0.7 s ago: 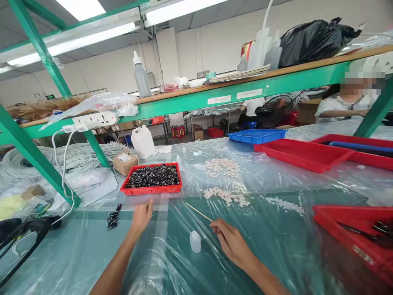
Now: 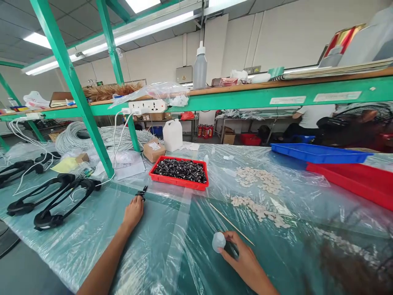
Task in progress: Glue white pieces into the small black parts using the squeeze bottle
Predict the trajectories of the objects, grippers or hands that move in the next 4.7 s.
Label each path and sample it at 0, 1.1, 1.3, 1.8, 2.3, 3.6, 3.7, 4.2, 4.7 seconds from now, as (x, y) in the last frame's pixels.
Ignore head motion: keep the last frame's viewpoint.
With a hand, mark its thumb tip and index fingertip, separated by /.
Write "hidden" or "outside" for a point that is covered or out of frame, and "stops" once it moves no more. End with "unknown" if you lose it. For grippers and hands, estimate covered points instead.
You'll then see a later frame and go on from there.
translucent squeeze bottle: (219, 242) (231, 253) (233, 258) (235, 263) hidden (241, 251) (242, 251) (242, 254) (238, 258)
small black part: hidden (201, 224) (201, 225) (202, 227) (201, 228) (199, 225) (199, 224) (207, 225) (211, 227)
right hand: (223, 244)/(221, 239) (225, 254)/(223, 240) (226, 257)/(223, 243) (229, 258)/(223, 248) unknown

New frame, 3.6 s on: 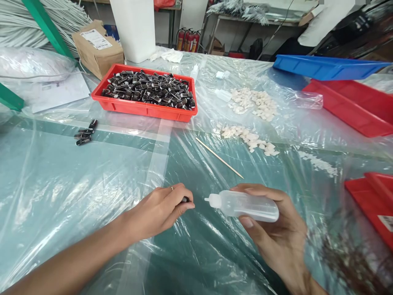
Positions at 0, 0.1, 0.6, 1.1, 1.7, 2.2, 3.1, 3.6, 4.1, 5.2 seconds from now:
translucent squeeze bottle: (244, 206) (244, 205) (244, 210) (235, 215) (232, 227) (232, 227) (219, 184) (206, 182) stops
small black part: (186, 201) (186, 201) (193, 203) (195, 205) (196, 207) (197, 208) (190, 206) (184, 206) (178, 206) (180, 205)
off-white flat piece: hidden hidden hidden hidden hidden hidden hidden hidden (246, 145) (191, 209)
right hand: (230, 213)/(244, 197) (230, 211)/(244, 196) (230, 216)/(246, 200) (229, 221)/(244, 207) (224, 230)/(230, 229) (224, 231)/(230, 221) (220, 197)/(220, 177) (225, 175)/(227, 164) (246, 135)/(247, 136) (191, 210)/(193, 221)

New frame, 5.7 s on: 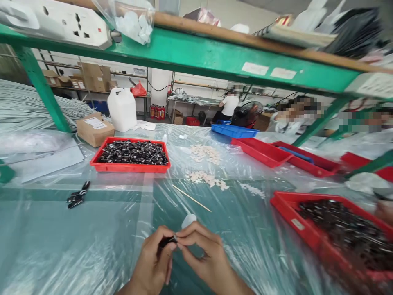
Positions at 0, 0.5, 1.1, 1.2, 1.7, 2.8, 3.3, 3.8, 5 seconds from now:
small black part: (166, 235) (161, 230) (166, 235) (167, 237) (175, 242) (186, 259) (179, 254) (142, 158) hidden
off-white flat piece: (175, 238) (169, 226) (174, 231) (175, 232) (181, 243) (188, 259) (184, 253) hidden hidden
small white piece: hidden hidden hidden (254, 190) (191, 248) (190, 258) (185, 253) hidden hidden
right hand: (179, 244)/(176, 250) (215, 192)/(215, 188) (254, 183)/(258, 185) (253, 181)/(255, 183) (190, 249)/(191, 254) (190, 257)/(191, 261) (206, 255)/(198, 247) (218, 199)/(213, 210) (193, 229)/(187, 217)

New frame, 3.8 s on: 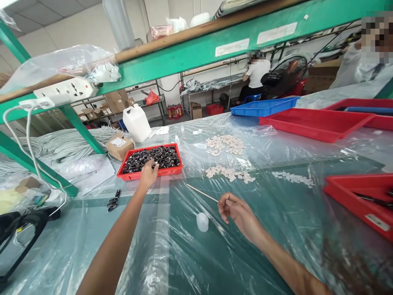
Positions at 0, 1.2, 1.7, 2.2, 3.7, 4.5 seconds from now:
translucent squeeze bottle: (203, 222) (205, 222) (202, 226) (201, 229) (199, 240) (205, 244)
small black part: (112, 207) hidden (175, 223) hidden (183, 236) (184, 237)
right hand: (223, 197)/(222, 208) (201, 228)/(197, 216) (199, 226)/(199, 223) (198, 235)/(197, 220) (209, 248)/(193, 223) (211, 254)/(197, 225)

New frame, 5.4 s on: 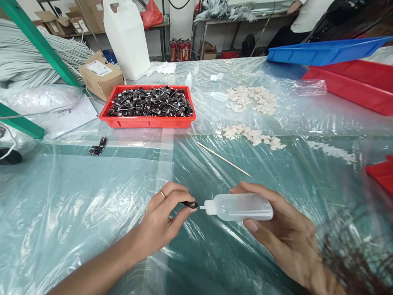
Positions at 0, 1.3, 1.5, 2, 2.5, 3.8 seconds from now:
translucent squeeze bottle: (239, 207) (240, 228) (239, 230) (240, 226) (239, 230) (206, 190)
small black part: (190, 205) (194, 211) (195, 211) (196, 213) (196, 212) hidden
left hand: (194, 206)/(195, 203) (196, 212)/(199, 209) stops
right hand: (234, 216)/(239, 187) (241, 234)/(247, 212) (239, 236)/(246, 222) (241, 235)/(241, 215) (239, 239)/(236, 227) (245, 155)/(246, 148)

